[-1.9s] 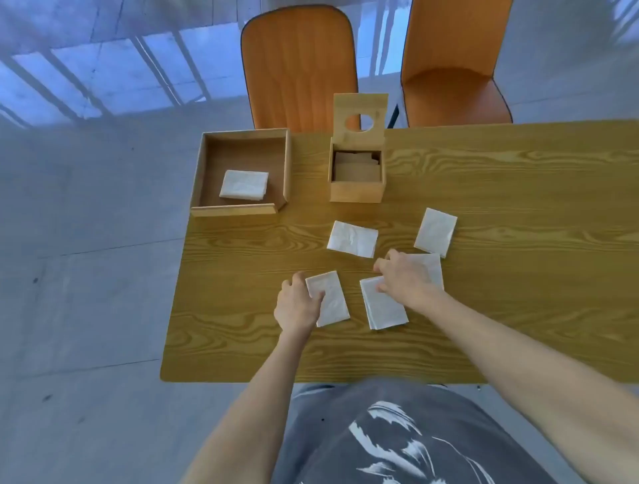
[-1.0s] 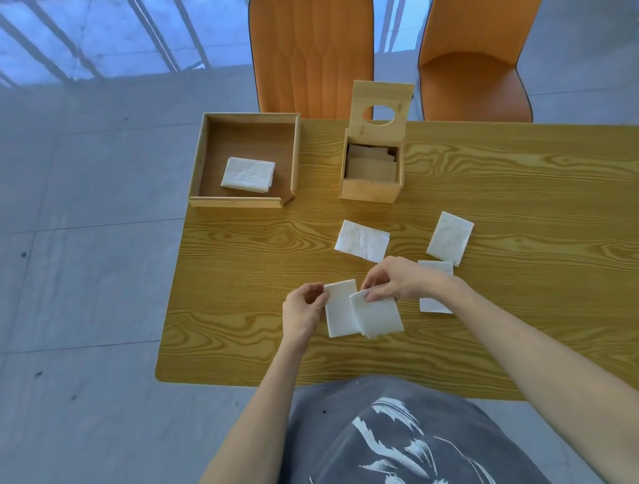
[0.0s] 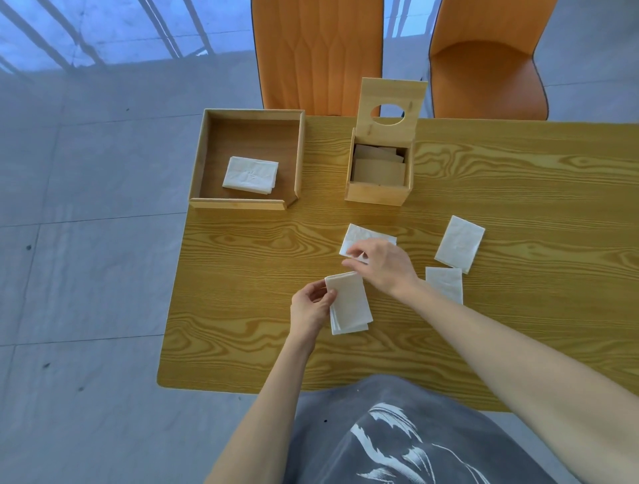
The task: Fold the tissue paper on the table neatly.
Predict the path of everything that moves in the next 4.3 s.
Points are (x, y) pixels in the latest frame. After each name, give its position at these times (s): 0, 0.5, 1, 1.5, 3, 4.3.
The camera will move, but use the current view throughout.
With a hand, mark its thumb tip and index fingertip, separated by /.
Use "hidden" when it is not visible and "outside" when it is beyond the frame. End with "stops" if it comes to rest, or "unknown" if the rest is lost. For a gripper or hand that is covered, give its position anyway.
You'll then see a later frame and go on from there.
folded white tissue: (348, 303) (340, 291) (338, 295) (340, 301) (385, 294) (396, 283)
folded white tissue: (365, 240) (364, 251) (370, 256) (337, 285) hidden hidden
folded white tissue: (445, 285) (445, 285) (445, 285) (445, 285) (443, 295) (400, 281)
left hand: (335, 291)/(333, 283) (320, 282)/(317, 277) (320, 295)/(310, 285) (307, 282)/(316, 285) (381, 299)/(354, 271) (398, 283)/(380, 266)
right hand: (344, 260)/(349, 253) (366, 241)/(376, 231) (380, 247)/(380, 242) (344, 280)/(344, 268) (447, 291)/(458, 292) (404, 274)/(412, 272)

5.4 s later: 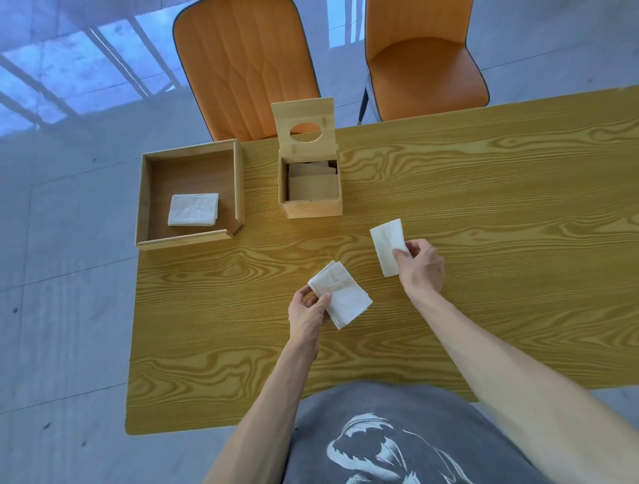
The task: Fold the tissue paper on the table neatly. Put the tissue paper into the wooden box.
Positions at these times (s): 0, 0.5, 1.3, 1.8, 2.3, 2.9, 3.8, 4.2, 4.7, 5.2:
folded white tissue: (340, 294) (336, 296) (332, 298) (324, 301) (318, 271) (306, 175) (307, 178) (300, 178) stops
folded white tissue: (389, 247) (343, 285) hidden hidden hidden hidden hidden hidden hidden hidden
left hand: (331, 295)/(316, 286) (324, 298)/(316, 293) (322, 307)/(322, 290) (310, 316)/(313, 294) (307, 272)/(303, 261) (286, 162)/(280, 161) (285, 172)/(268, 162) (256, 158)/(253, 168) (166, 191)/(162, 191) (175, 198)/(160, 196)
right hand: (398, 248)/(404, 248) (348, 291)/(350, 281) (344, 315)/(345, 294) (341, 306)/(340, 291) (335, 271)/(338, 260) (323, 170)/(332, 157) (324, 167)/(343, 157) (307, 150)/(314, 143) (213, 189)/(221, 187) (208, 207)/(217, 203)

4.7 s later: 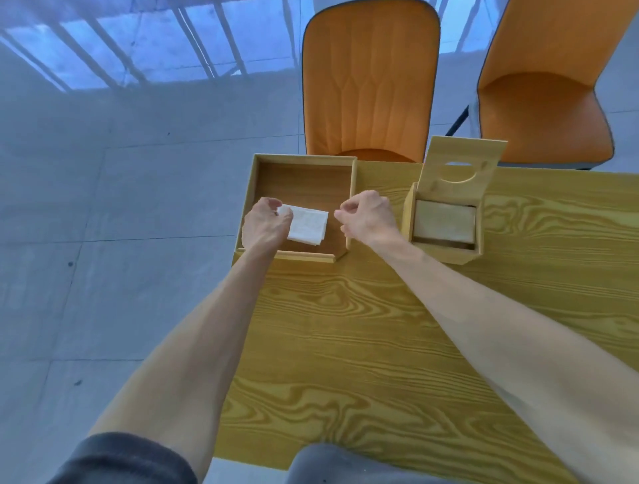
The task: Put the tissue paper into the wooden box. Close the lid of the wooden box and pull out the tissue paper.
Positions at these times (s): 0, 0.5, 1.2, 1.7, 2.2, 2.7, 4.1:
stack of white tissues: (303, 225) (302, 223) (299, 231) (299, 231) (330, 227) (441, 222) (466, 214)
left hand: (289, 205)/(280, 202) (287, 209)/(267, 203) (292, 232)/(290, 222) (289, 240)/(294, 229) (309, 227)/(305, 214) (412, 212)/(401, 204) (419, 205)/(419, 171)
right hand: (338, 212)/(343, 210) (320, 227)/(326, 223) (316, 233)/(310, 206) (324, 230)/(317, 221) (350, 229)/(349, 217) (459, 218)/(463, 209) (475, 212)/(494, 170)

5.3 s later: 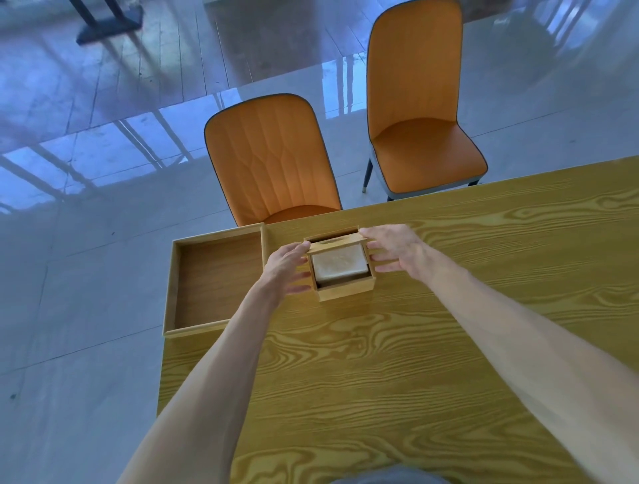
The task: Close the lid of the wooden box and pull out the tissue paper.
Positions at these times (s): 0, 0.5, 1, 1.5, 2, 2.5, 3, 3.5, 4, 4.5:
stack of white tissues: (339, 263) (339, 263) (339, 263) (339, 263) (337, 260) (335, 257) (333, 254) (332, 254) (333, 249) (332, 247)
wooden box lid with oval hole: (335, 242) (338, 253) (339, 259) stops
left hand: (310, 243)/(303, 248) (316, 263)/(306, 260) (318, 271)/(306, 262) (321, 268)/(306, 258) (327, 266)/(307, 258) stops
right hand: (361, 233)/(366, 235) (364, 256)/(369, 249) (364, 263)/(372, 250) (359, 251)/(363, 235) (327, 254)/(326, 247) (339, 250)/(336, 255) (340, 252)/(342, 251) (333, 256)/(337, 254) (341, 249)/(342, 248) (341, 249)/(340, 244)

